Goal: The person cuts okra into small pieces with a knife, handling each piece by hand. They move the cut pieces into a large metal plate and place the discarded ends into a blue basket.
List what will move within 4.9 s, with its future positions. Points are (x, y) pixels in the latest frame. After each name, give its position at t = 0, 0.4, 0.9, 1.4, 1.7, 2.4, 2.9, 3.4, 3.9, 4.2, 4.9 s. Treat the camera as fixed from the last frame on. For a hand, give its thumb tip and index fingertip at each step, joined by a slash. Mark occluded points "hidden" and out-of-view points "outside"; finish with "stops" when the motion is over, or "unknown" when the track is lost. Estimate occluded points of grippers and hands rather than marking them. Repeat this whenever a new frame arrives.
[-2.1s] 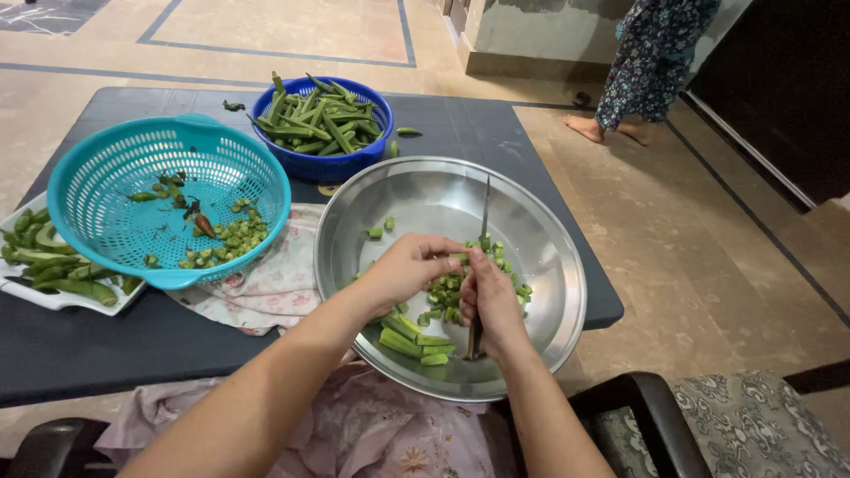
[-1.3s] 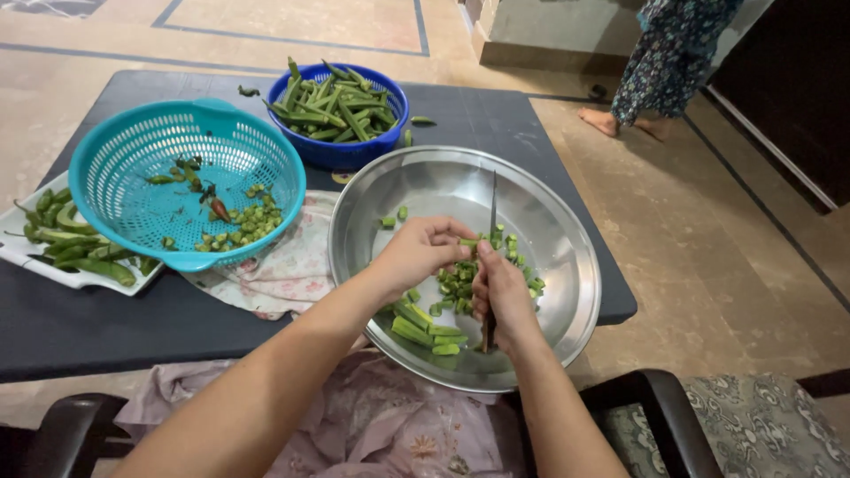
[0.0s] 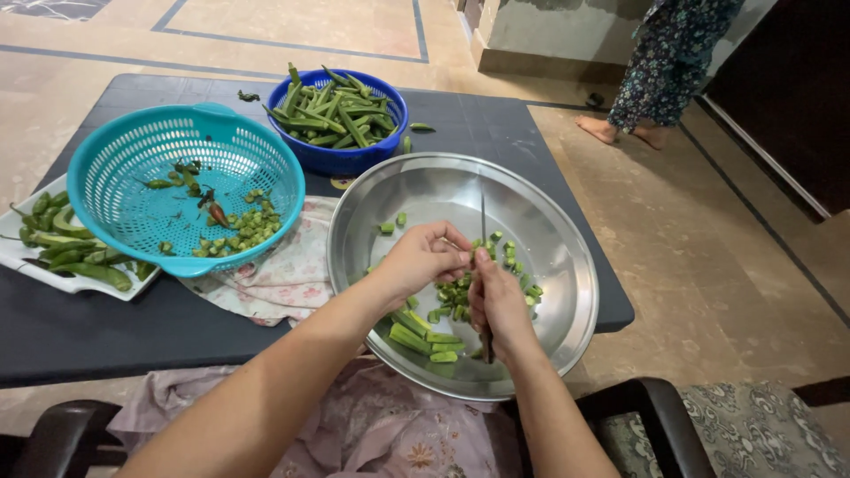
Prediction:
wooden-handled knife: (485, 268) (483, 273) (484, 271) (505, 274) (505, 275) (503, 276) (503, 275) (503, 277) (501, 261) (482, 267) (481, 264)
okra piece: hidden hidden hidden (375, 281) (375, 281) (375, 281) (375, 281) (403, 272) (436, 261) (459, 254) (454, 253)
left hand: (467, 255)/(468, 250) (471, 258)/(470, 260) (445, 251)/(450, 236) (404, 229)/(405, 226) (399, 222)/(402, 223) (404, 230)/(406, 228) (405, 231)/(407, 230) (408, 257)/(408, 239) (398, 271)/(409, 250) (450, 249)/(450, 241) (450, 259)/(455, 246)
right hand: (485, 251)/(480, 287) (481, 253)/(478, 288) (491, 253)/(481, 292) (535, 250)/(500, 280) (533, 252)/(499, 279) (531, 252)/(498, 280) (531, 251)/(498, 279) (531, 252)/(499, 280) (493, 247)/(492, 271) (454, 272)/(468, 280) (459, 264)/(464, 274)

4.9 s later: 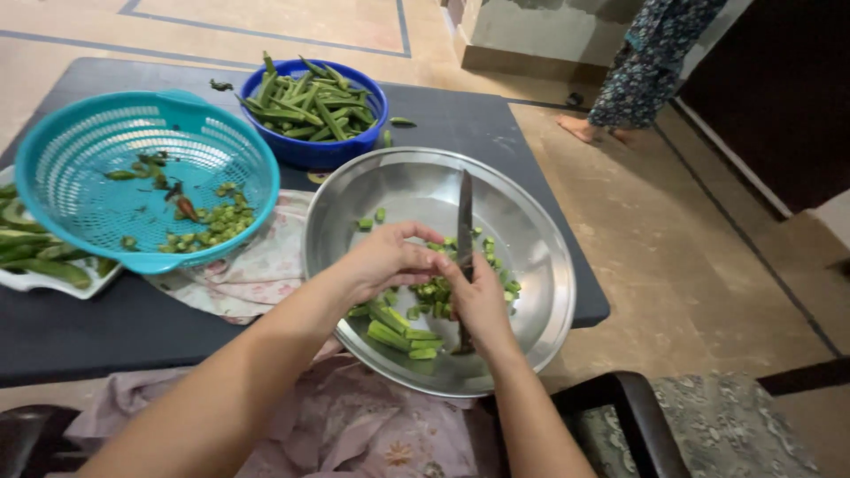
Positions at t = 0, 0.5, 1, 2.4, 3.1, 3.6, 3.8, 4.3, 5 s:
okra piece: (437, 248) (438, 249) (446, 257) (459, 252) hidden hidden hidden hidden hidden
left hand: (434, 254)/(439, 241) (440, 262)/(450, 235) (442, 249)/(442, 225) (447, 260)/(452, 252) (426, 271)/(431, 238) (367, 314)/(380, 295) (395, 286)/(407, 277) (439, 267)/(437, 254) (444, 256)/(451, 252)
right hand: (442, 260)/(448, 269) (447, 261)/(453, 277) (468, 253)/(466, 288) (452, 256)/(457, 282) (477, 250)/(466, 288) (488, 245)/(461, 285) (465, 252)/(457, 284) (458, 259)/(454, 279) (472, 248)/(471, 292)

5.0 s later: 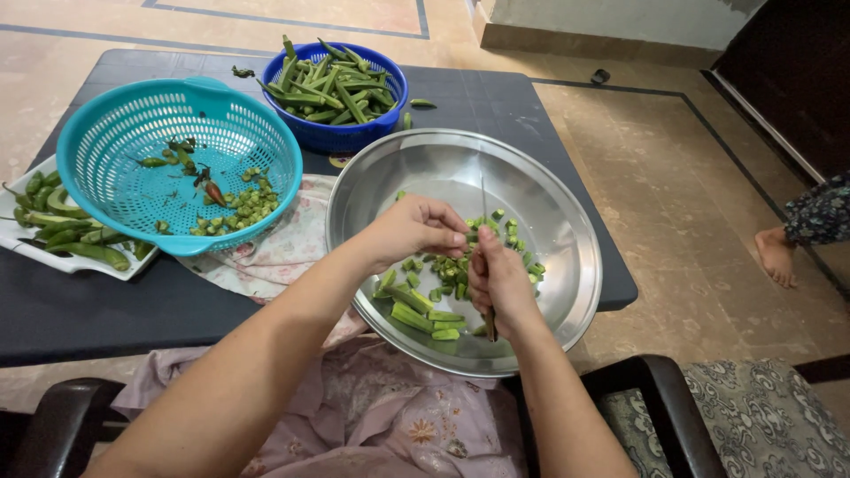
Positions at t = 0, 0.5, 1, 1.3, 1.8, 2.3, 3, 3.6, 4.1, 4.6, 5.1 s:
okra piece: (470, 238) (460, 240) (446, 245) (462, 242) (468, 234) (467, 233) (466, 235) (466, 238) (427, 215) hidden hidden
okra piece: hidden hidden hidden hidden (390, 291) (390, 291) (390, 291) (390, 291) (390, 291) (390, 291) (414, 272)
left hand: (459, 236)/(465, 232) (451, 262)/(452, 256) (436, 255)/(436, 249) (457, 251)/(457, 244) (462, 243)/(464, 238) (457, 237)/(463, 231) (462, 243)/(459, 229) (462, 245)/(457, 237) (422, 227)/(420, 213) (261, 179)/(262, 168) (390, 300)/(389, 281)
right hand: (488, 227)/(487, 271) (481, 230)/(487, 273) (461, 244)/(470, 265) (478, 234)/(482, 267) (476, 237)/(475, 263) (480, 233)/(474, 260) (504, 223)/(483, 260) (474, 230)/(477, 269) (482, 235)/(477, 277) (517, 226)/(485, 267) (511, 223)/(483, 260)

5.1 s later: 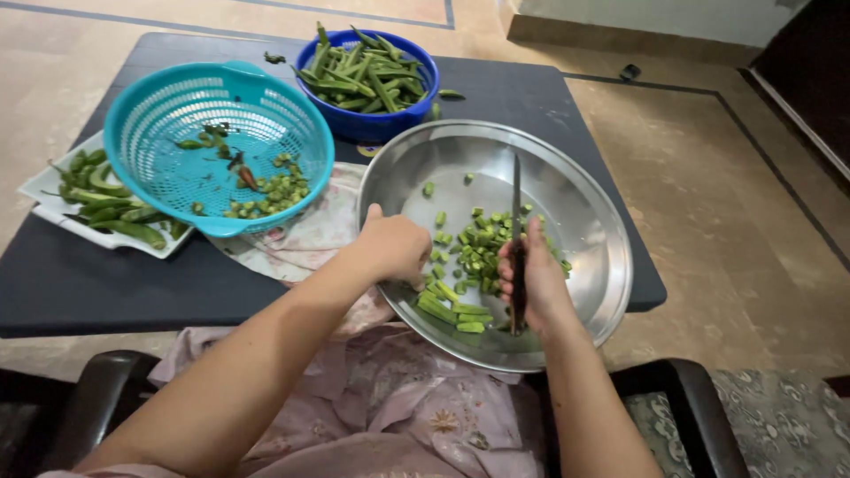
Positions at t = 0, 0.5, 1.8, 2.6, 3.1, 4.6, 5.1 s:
okra piece: (440, 264) (466, 245) (492, 228) hidden hidden hidden hidden
left hand: (412, 290)/(411, 272) (446, 251)/(452, 242) (481, 230)/(491, 220) (455, 232)/(458, 215) (414, 272)/(419, 256) (431, 276)/(437, 275) (446, 261)/(443, 249)
right hand: (539, 218)/(507, 254) (488, 238)/(492, 257) (504, 227)/(503, 260) (516, 223)/(505, 263) (523, 219)/(497, 262) (514, 225)/(491, 250) (520, 225)/(503, 245)

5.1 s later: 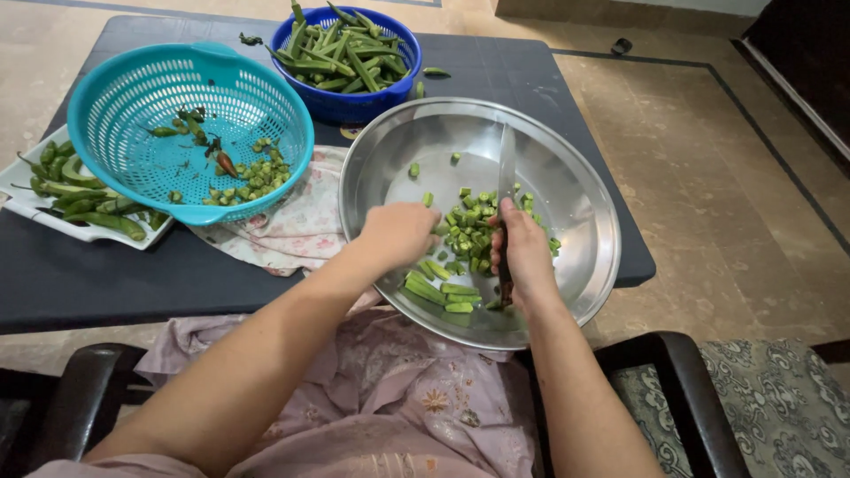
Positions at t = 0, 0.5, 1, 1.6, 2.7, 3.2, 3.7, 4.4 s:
wooden-handled knife: (506, 215) (499, 219) (482, 225) (488, 229) (475, 225) (481, 231) (481, 228) (485, 218)
okra piece: (440, 228) (459, 245) (478, 218) hidden hidden hidden hidden hidden
okra piece: hidden hidden hidden hidden hidden hidden (429, 284) (467, 213)
left hand: (435, 243)/(432, 231) (446, 248)/(452, 240) (465, 232)/(453, 211) (422, 281)/(424, 269) (461, 215)/(450, 205) (410, 290)/(414, 276) (414, 276)/(417, 273) (453, 209)/(457, 210)
right hand: (508, 204)/(492, 226) (489, 210)/(485, 228) (470, 218)/(475, 250) (508, 201)/(490, 254) (475, 214)/(481, 253) (499, 205)/(481, 253) (487, 207)/(479, 248) (478, 212)/(482, 243)

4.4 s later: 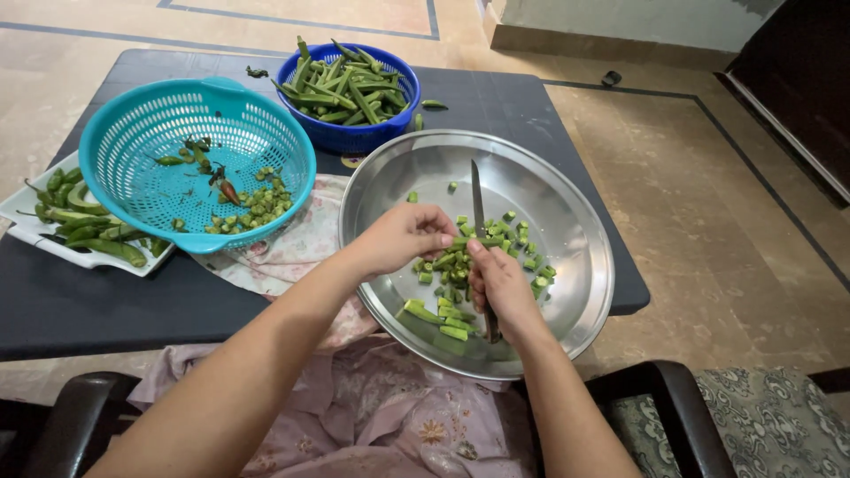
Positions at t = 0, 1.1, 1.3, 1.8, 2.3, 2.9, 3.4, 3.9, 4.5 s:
okra piece: (422, 312) (422, 312) (422, 312) (422, 312) (422, 312) (422, 312) (448, 253) (464, 244) (468, 244)
left hand: (451, 240)/(454, 240) (463, 249)/(457, 236) (466, 247)/(457, 235) (466, 250)/(460, 237) (443, 273)/(444, 253) (424, 289)/(424, 284) (440, 254)/(442, 247) (459, 250)/(461, 240) (467, 248)/(460, 235)

